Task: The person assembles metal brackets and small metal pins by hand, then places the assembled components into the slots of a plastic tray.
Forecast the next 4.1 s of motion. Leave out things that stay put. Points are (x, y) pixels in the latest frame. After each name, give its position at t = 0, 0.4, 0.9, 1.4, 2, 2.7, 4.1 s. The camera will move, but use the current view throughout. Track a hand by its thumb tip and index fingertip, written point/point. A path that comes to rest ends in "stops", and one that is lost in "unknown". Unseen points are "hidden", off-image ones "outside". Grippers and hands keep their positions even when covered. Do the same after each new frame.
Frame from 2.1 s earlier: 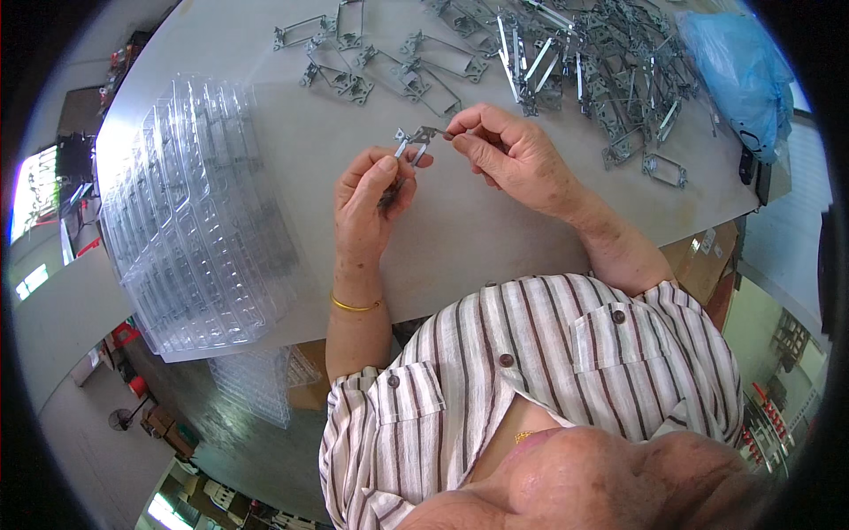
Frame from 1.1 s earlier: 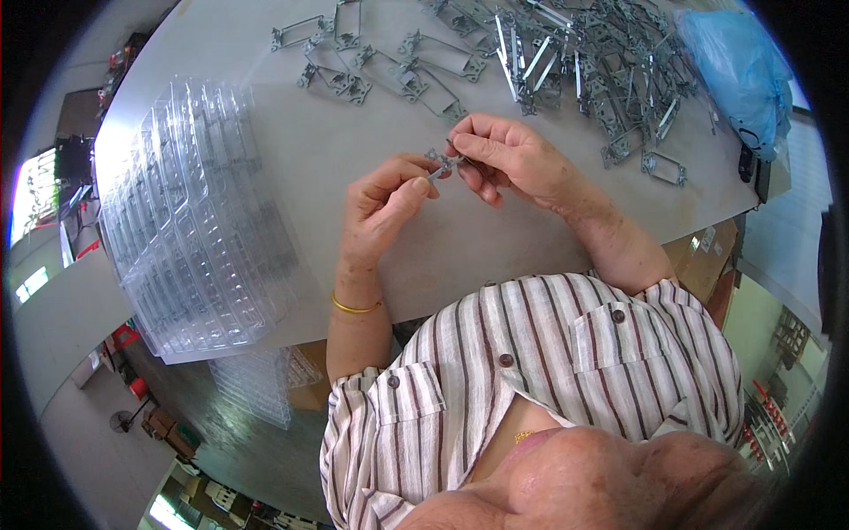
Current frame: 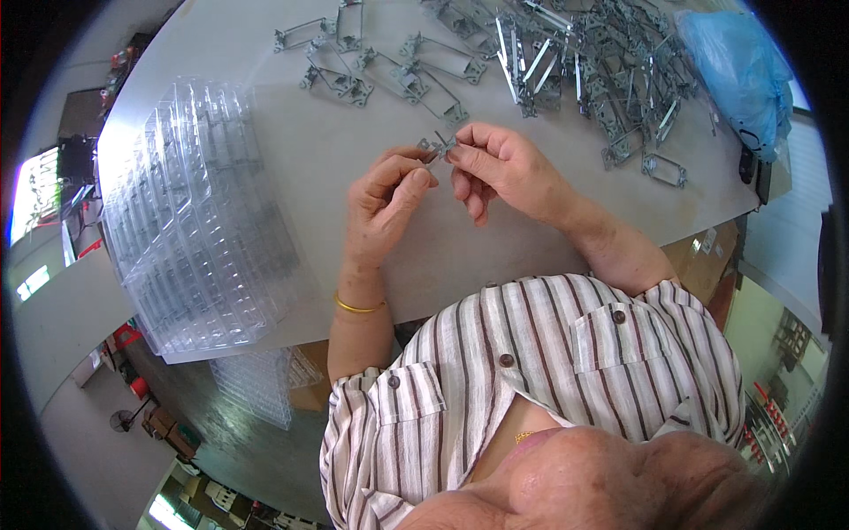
metal bracket: (430, 154) (416, 155) (420, 141) (412, 135) (393, 160) (398, 180) (216, 267)
small metal pin: (442, 139) (464, 120) (459, 119) (448, 131) (431, 174) (438, 157) (442, 150)
left hand: (422, 172)/(428, 179) (419, 164)/(412, 146) (426, 161)/(399, 125) (412, 157)/(407, 147) (397, 182)/(395, 173) (383, 203)/(376, 207) (228, 280)/(228, 290)
right hand: (455, 147)/(449, 161) (469, 125)/(463, 130) (468, 126)/(463, 126) (457, 140)/(460, 130) (440, 178)/(438, 167) (445, 167)/(444, 160) (450, 158)/(450, 156)

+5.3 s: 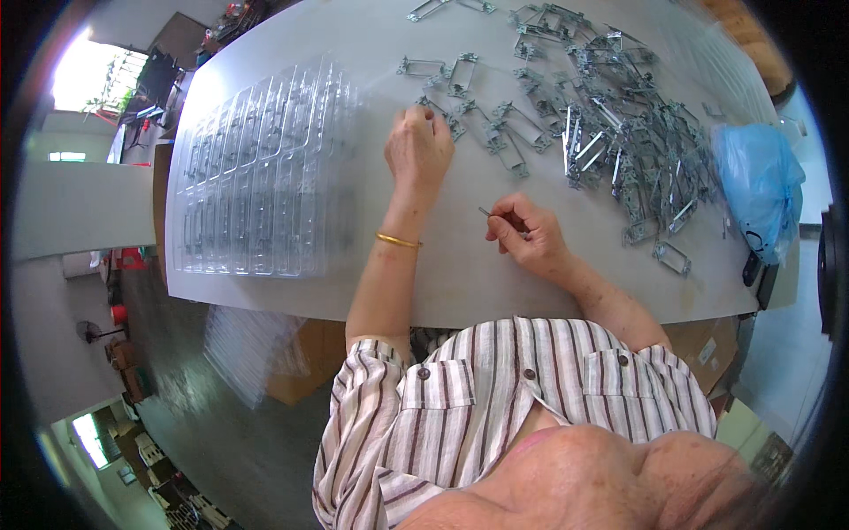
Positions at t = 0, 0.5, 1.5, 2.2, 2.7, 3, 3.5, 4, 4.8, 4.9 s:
small metal pin: (486, 212) (482, 216) (479, 216) (482, 211) (484, 206) (488, 202) (501, 188) (510, 176) (524, 171) (520, 174)
metal bracket: (442, 117) (445, 124) (445, 132) (450, 136) (452, 144) (455, 148) (466, 135) (478, 144) (479, 191) (478, 195)
left hand: (438, 116)/(429, 117) (445, 89)/(411, 96) (444, 95)/(429, 115) (447, 96)/(433, 116) (448, 94)/(441, 110) (444, 97)/(442, 110) (453, 103)/(467, 111) (459, 116)/(480, 128) (469, 167)/(492, 178) (471, 171)/(493, 181)
right hand: (493, 223)/(495, 219) (489, 227)/(490, 221) (488, 227)/(490, 224) (489, 223)/(493, 220) (493, 218)/(493, 214) (493, 215)/(495, 211) (507, 202)/(506, 197) (515, 190)/(511, 185) (527, 185)/(529, 180) (526, 189)/(528, 185)

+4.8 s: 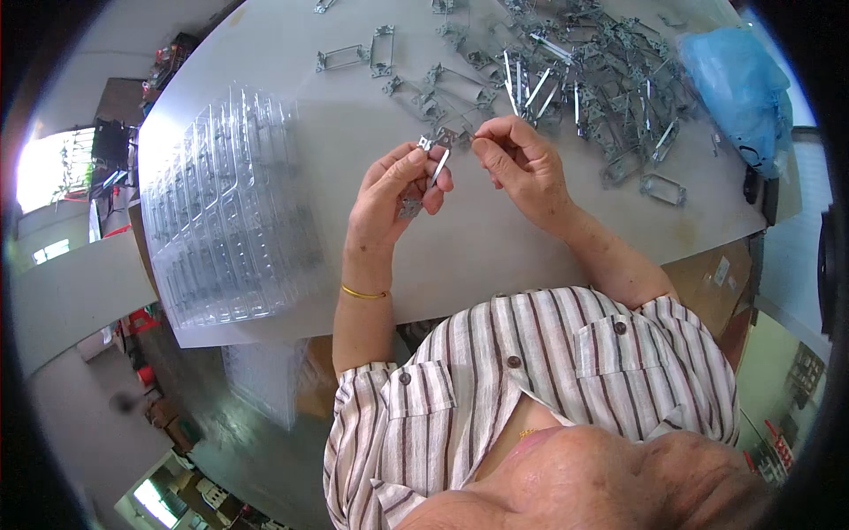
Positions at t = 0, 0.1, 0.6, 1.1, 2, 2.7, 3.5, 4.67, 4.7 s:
small metal pin: (471, 136) (467, 141) (460, 152) (455, 159) (460, 151) (455, 162) stops
left hand: (409, 149)/(440, 152) (412, 153)/(441, 155) (421, 163)/(440, 159) (441, 180)/(445, 167) (401, 162)/(428, 163) (412, 169)/(430, 164) (414, 173)/(430, 163) (413, 163)/(435, 166) (414, 163)/(434, 165)
right hand: (478, 150)/(480, 144) (477, 155)/(479, 150) (474, 165)/(475, 162) (469, 168)/(462, 161) (470, 166)/(469, 163) (468, 174)/(469, 171) stops

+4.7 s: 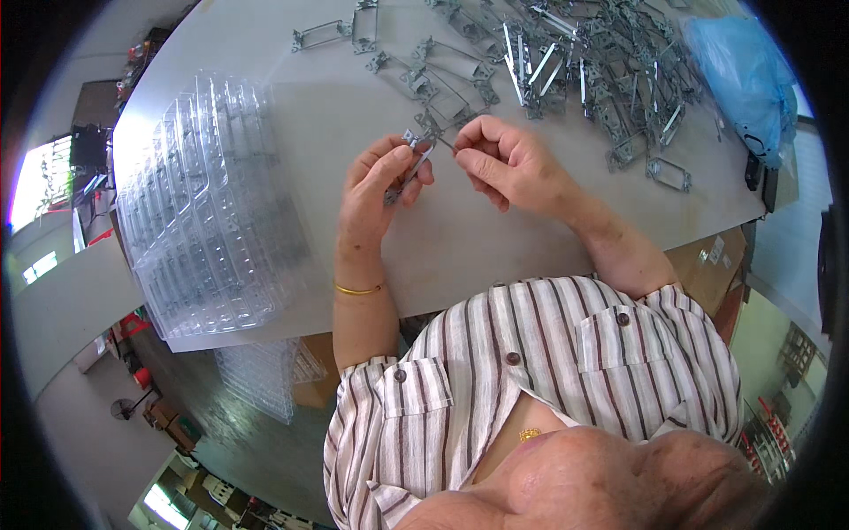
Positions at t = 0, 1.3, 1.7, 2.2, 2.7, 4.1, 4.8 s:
small metal pin: (448, 143) (472, 130) (458, 142) (429, 118) (440, 127) (440, 130) (462, 150)
metal bracket: (410, 166) (434, 149) (414, 148) (409, 161) (417, 147) (416, 152) (430, 177)
left hand: (400, 147)/(423, 147) (403, 184)/(426, 121) (397, 155)/(409, 119) (389, 146)/(424, 134) (411, 156)/(421, 140) (403, 159)/(417, 145) (437, 186)/(446, 172)
right hand: (462, 155)/(460, 157) (480, 132)/(477, 136) (465, 143)/(463, 146) (445, 126)/(445, 114) (450, 138)/(450, 118) (449, 131)/(443, 123) (452, 127)/(455, 145)

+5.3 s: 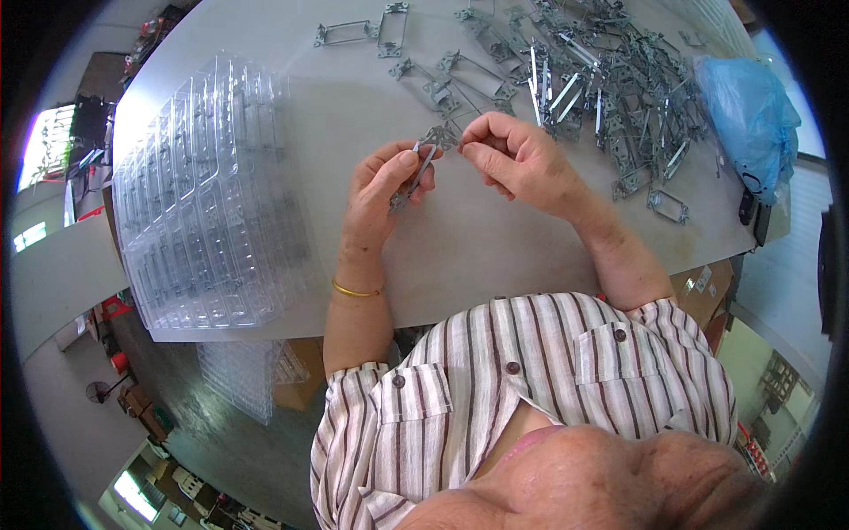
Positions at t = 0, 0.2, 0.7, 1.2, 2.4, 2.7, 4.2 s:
small metal pin: (455, 144) (453, 146) (462, 152) (454, 133) (488, 88) (466, 107) (425, 175)
metal bracket: (417, 170) (416, 172) (427, 159) (438, 153) (446, 143) (391, 212) (188, 140)
left hand: (408, 151)/(435, 154) (411, 151)/(433, 153) (439, 168)/(431, 146) (450, 168)/(440, 140) (424, 151)/(419, 149) (361, 217)/(361, 222) (191, 123)/(186, 132)
right hand: (469, 148)/(466, 151) (465, 155)/(463, 158) (471, 155)/(468, 166) (466, 141)/(461, 143) (487, 97)/(481, 101) (474, 113)/(469, 117) (436, 184)/(441, 182)

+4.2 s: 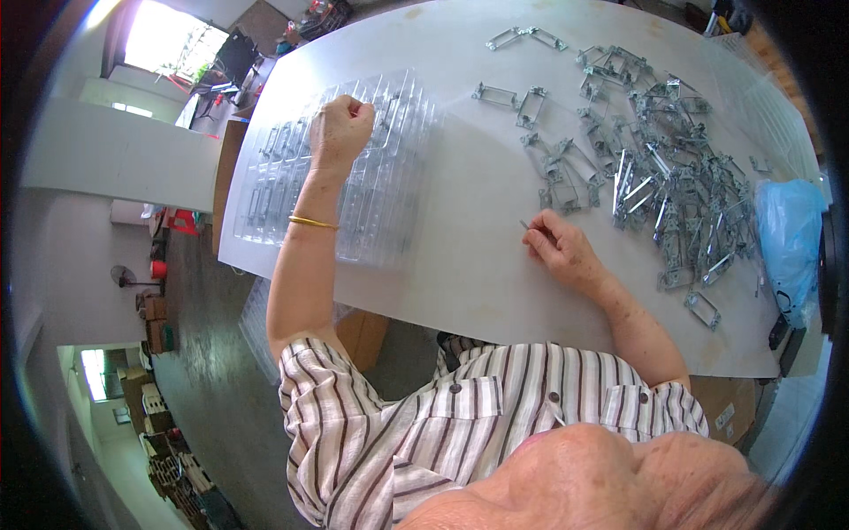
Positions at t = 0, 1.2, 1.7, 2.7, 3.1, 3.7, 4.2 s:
clear plastic tray: (265, 322) (293, 318) (288, 321) (217, 179) (300, 160) (323, 157) (329, 153)
left hand: (368, 105)/(358, 110) (300, 329)/(298, 333) (291, 340)/(290, 343) (237, 218)/(239, 218) (278, 215)/(281, 219) (299, 215)/(300, 221) (309, 212)/(309, 220)
right hand: (531, 235)/(535, 236) (573, 214)/(573, 216) (580, 209)/(581, 211) (546, 227)/(549, 228) (540, 237)/(543, 236) (537, 240)/(541, 237) unknown

